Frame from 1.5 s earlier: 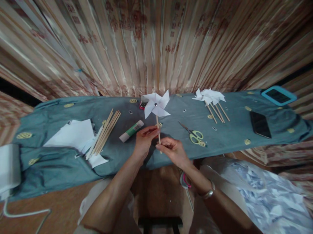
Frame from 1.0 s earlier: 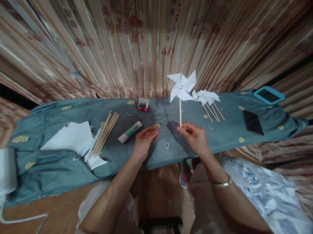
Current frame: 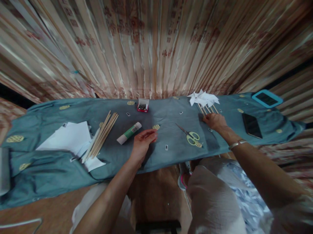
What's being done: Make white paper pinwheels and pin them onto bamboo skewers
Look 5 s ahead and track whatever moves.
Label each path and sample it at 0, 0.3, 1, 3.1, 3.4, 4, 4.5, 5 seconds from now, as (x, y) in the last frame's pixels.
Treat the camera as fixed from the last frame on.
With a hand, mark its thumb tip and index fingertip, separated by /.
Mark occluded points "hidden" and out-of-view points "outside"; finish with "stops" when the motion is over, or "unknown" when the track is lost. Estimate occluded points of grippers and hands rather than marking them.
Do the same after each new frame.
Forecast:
right hand: (204, 119)/(206, 120) (204, 118)/(206, 119) (204, 119)/(207, 119) (158, 137)/(157, 136) stops

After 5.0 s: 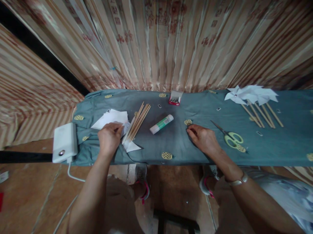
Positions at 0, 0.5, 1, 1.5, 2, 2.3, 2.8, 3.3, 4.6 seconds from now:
white paper square: (117, 118) (117, 118) (120, 122) (186, 125) (207, 132) (201, 137) (217, 134) (212, 137) (198, 137)
left hand: (122, 126)/(123, 128) (122, 126)/(121, 128) (115, 122)/(115, 121) (170, 130)/(170, 129) (192, 123)/(186, 124) (191, 124)/(188, 122) (211, 147)/(224, 139) (196, 144)/(200, 143) (197, 154)/(202, 145)
right hand: (189, 130)/(187, 130) (189, 130)/(187, 130) (190, 131)/(187, 130) (209, 131)/(203, 127) (225, 131)/(220, 122) (222, 136)/(216, 125) (217, 144)/(215, 133) (219, 149)/(210, 146) (203, 138)/(201, 140)

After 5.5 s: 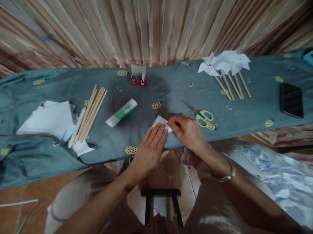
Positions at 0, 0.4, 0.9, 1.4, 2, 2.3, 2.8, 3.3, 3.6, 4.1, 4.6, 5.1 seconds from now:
white paper square: (162, 124) (161, 124) (161, 123) (163, 123) (161, 127) (161, 128) (166, 119) (171, 123) (170, 128) (167, 130) (163, 130) (161, 130)
left hand: (169, 150)/(167, 131) (168, 150)/(167, 131) (169, 151)/(166, 131) (170, 151)/(166, 131) (150, 153)/(151, 137) (145, 152)/(145, 141) (156, 139)/(160, 120) (165, 132)/(168, 131) (162, 136)/(165, 135) (162, 145)/(162, 142) (156, 140)/(157, 140) (154, 139)/(153, 127)
right hand: (169, 123)/(168, 126) (169, 123)/(167, 125) (169, 122)/(167, 125) (166, 125)/(166, 120) (178, 127)/(177, 116) (181, 127)/(175, 119) (173, 129)/(171, 129) (175, 140)/(173, 129) (184, 144)/(173, 133) (181, 137)/(177, 138) (174, 129)/(173, 131) (169, 126)/(168, 127)

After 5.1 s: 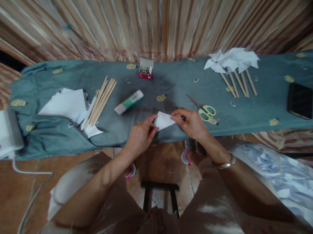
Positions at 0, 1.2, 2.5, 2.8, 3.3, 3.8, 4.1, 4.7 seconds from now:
white paper square: (163, 121) (164, 118) (164, 122) (162, 121) (163, 121) (159, 120) (156, 115) (153, 113)
left hand: (156, 128)/(156, 117) (170, 145)/(170, 125) (148, 150)/(152, 134) (149, 148)/(151, 135) (152, 143)/(154, 132) (146, 120)/(146, 113) (149, 115)/(153, 119) (155, 113)/(154, 112)
right hand: (172, 117)/(171, 118) (171, 116)/(169, 115) (185, 118)/(180, 111) (177, 118)/(174, 114) (168, 123)/(168, 115) (170, 117)/(170, 116) (169, 117)/(168, 115) (183, 106)/(181, 99)

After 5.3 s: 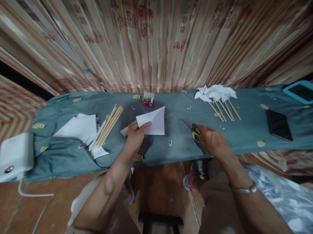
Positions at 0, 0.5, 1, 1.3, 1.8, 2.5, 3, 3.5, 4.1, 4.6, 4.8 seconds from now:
white paper square: (153, 122) (154, 120) (165, 129) (169, 126) (152, 114) (157, 114) (166, 121) (154, 111) stops
green-handled scissors: (194, 131) (180, 127) (185, 121) (189, 121) (168, 139) (171, 137) (180, 125) (167, 142) stops
left hand: (152, 122)/(150, 122) (152, 120)/(150, 120) (164, 128)/(161, 129) (165, 125)/(164, 125) (148, 112)/(147, 113) (152, 116)/(153, 113) (162, 122)/(160, 123) (150, 116)/(150, 115) stops
right hand: (200, 136)/(196, 129) (181, 131)/(181, 124) (174, 125)/(177, 120) (178, 122)/(181, 120) (166, 143)/(160, 142) (164, 139)/(163, 136) (172, 127)/(174, 128) (163, 149)/(161, 146) stops

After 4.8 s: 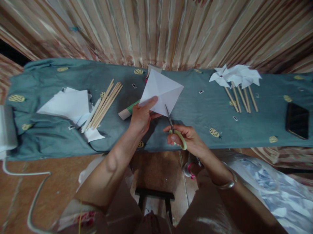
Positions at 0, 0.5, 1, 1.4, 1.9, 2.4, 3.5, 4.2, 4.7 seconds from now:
white paper square: (161, 92) (160, 92) (162, 95) (163, 96) (163, 96) (163, 96) (155, 93) (174, 119) (173, 106)
green-handled scissors: (173, 130) (172, 130) (172, 129) (172, 128) (172, 128) (172, 127) (171, 131) (199, 113) (197, 110)
left hand: (157, 97)/(156, 96) (156, 98)/(155, 97) (157, 101)/(157, 99) (159, 101)/(158, 99) (160, 101)/(159, 100) (159, 101)/(158, 100) (153, 97)/(151, 96) (174, 117)/(171, 116) (184, 118)/(179, 116)
right hand: (168, 137)/(165, 134) (166, 139)/(164, 133) (165, 138)/(165, 132) (165, 137)/(165, 132) (164, 136)/(165, 131) (164, 136)/(165, 131) (168, 142)/(166, 140) (185, 122)/(188, 113) (183, 112)/(189, 109)

